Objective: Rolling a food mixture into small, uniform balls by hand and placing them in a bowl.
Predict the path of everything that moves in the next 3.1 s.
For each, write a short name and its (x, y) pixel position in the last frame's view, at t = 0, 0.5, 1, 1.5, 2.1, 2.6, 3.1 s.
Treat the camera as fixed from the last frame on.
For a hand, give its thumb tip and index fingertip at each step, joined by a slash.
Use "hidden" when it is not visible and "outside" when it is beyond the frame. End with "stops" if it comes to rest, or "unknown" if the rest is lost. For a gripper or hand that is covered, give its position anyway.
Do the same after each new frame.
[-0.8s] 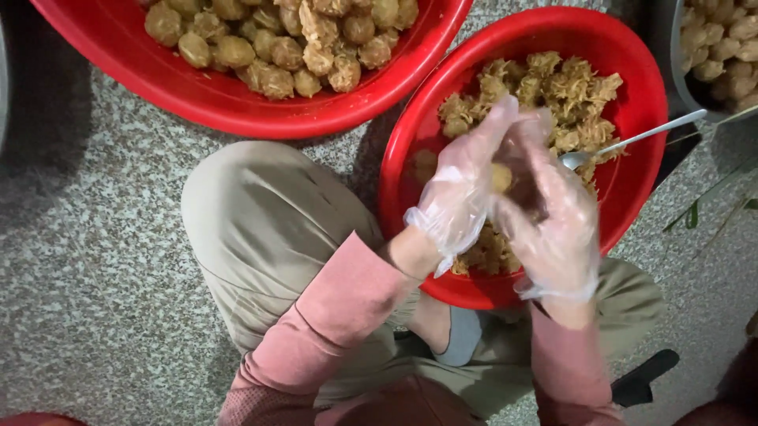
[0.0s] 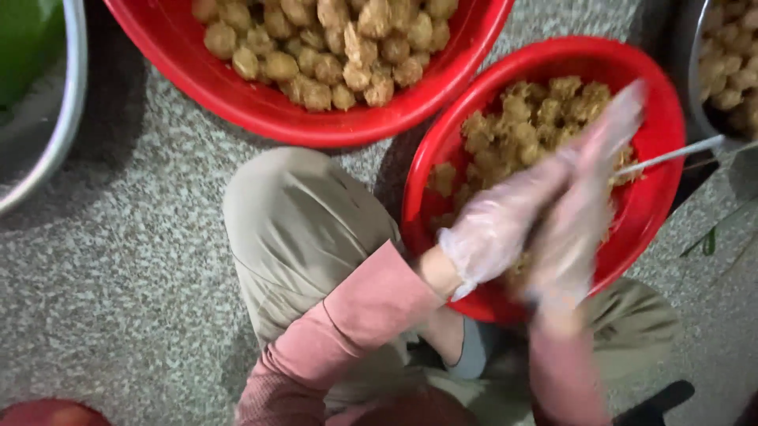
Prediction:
left hand: (560, 196)/(574, 161) (519, 141)/(559, 126) (323, 195)/(302, 6) (517, 121)/(526, 89) (529, 161)/(544, 144) (552, 177)/(582, 149) (556, 177)/(593, 173)
right hand: (565, 173)/(597, 109) (523, 235)/(531, 184) (517, 106)/(537, 78) (495, 187)/(504, 169) (587, 208)/(556, 218) (589, 207)/(626, 139) (573, 195)/(621, 133)

